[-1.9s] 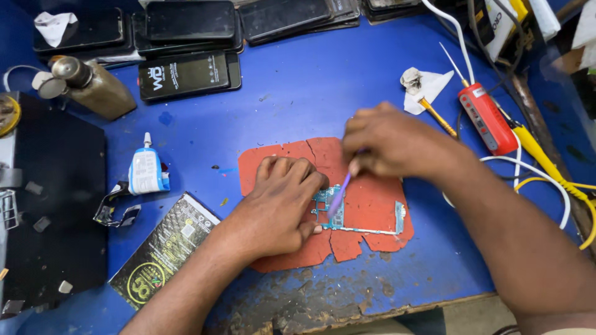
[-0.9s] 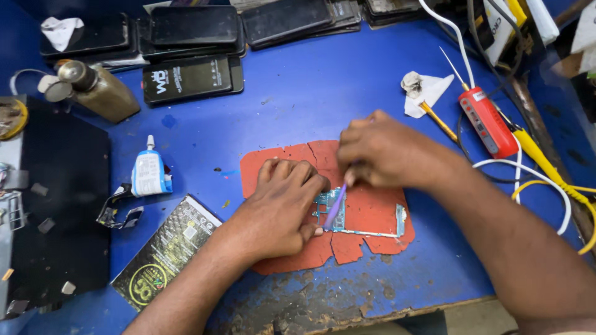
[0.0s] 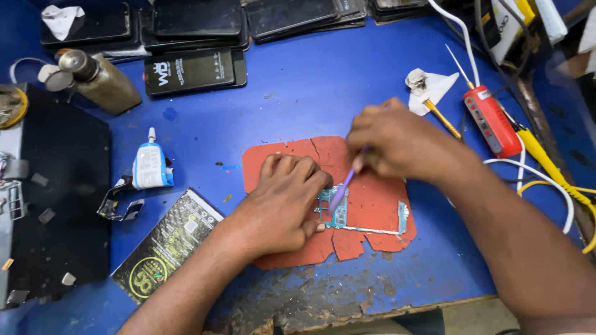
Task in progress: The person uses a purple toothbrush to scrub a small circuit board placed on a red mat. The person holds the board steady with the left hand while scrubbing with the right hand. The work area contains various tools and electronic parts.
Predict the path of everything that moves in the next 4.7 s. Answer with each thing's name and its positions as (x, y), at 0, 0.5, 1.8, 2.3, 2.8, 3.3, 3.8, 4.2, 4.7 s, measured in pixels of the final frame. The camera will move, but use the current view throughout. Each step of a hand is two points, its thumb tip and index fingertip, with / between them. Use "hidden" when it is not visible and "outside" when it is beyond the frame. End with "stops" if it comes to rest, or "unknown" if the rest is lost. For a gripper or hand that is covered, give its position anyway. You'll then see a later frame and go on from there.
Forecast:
purple toothbrush: (344, 187) (343, 200) (346, 189) (343, 193) (350, 178) (345, 181) (342, 184) (347, 177) (350, 178)
right hand: (358, 169)/(355, 157) (358, 184)/(360, 169) (358, 176)/(363, 163) (362, 170)/(365, 159) (357, 168)/(359, 155) (356, 164)/(357, 151) (360, 166)/(361, 155) stops

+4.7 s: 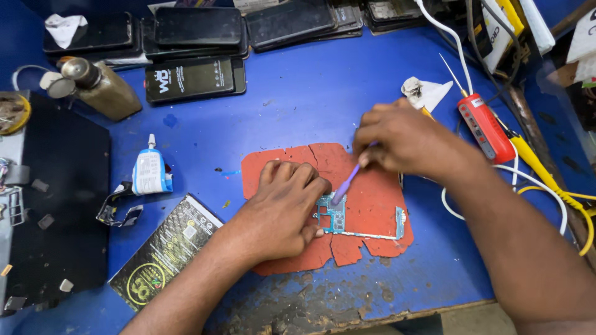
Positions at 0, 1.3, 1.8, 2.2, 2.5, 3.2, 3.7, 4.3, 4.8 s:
purple toothbrush: (347, 181) (344, 185) (345, 182) (338, 195) (342, 189) (347, 185) (341, 202) (337, 208) (347, 182)
right hand: (358, 167)/(357, 157) (355, 174)/(355, 159) (354, 169)/(354, 156) (355, 172)/(356, 162) (355, 170)/(355, 159) (357, 170)/(357, 157) (357, 185)/(358, 172) (356, 183)/(356, 173) (354, 171)/(354, 160)

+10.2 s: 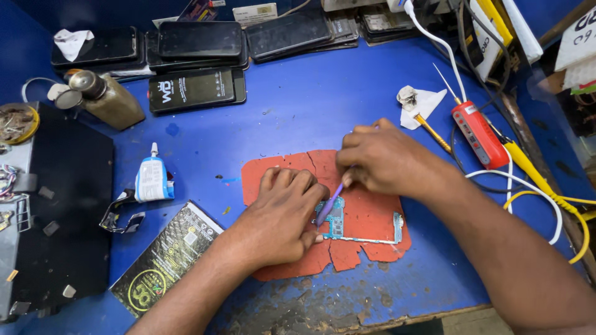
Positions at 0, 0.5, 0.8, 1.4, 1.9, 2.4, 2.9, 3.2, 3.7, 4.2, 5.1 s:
purple toothbrush: (333, 198) (340, 191) (336, 201) (334, 209) (344, 187) (334, 201) (343, 188) (339, 196) (341, 191) (333, 203) (340, 189)

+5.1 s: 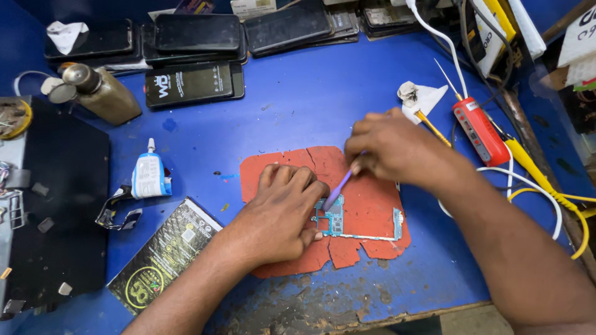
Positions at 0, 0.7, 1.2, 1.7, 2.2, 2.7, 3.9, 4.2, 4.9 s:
purple toothbrush: (340, 186) (346, 181) (333, 206) (346, 184) (337, 195) (339, 193) (340, 192) (345, 187) (345, 185)
right hand: (353, 172)/(351, 163) (354, 172)/(353, 163) (356, 182)/(357, 174) (353, 176)/(352, 166) stops

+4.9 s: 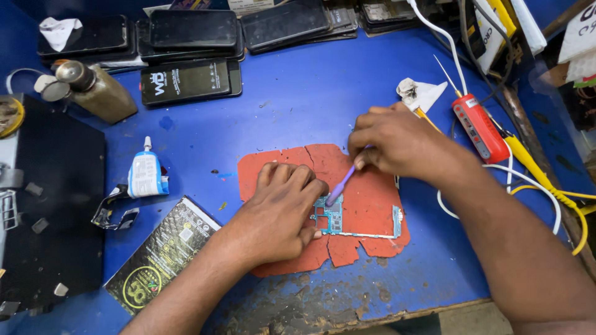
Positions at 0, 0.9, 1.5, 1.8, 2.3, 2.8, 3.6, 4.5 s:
purple toothbrush: (344, 181) (336, 189) (332, 199) (336, 192) (335, 195) (340, 185) (332, 201) (345, 182)

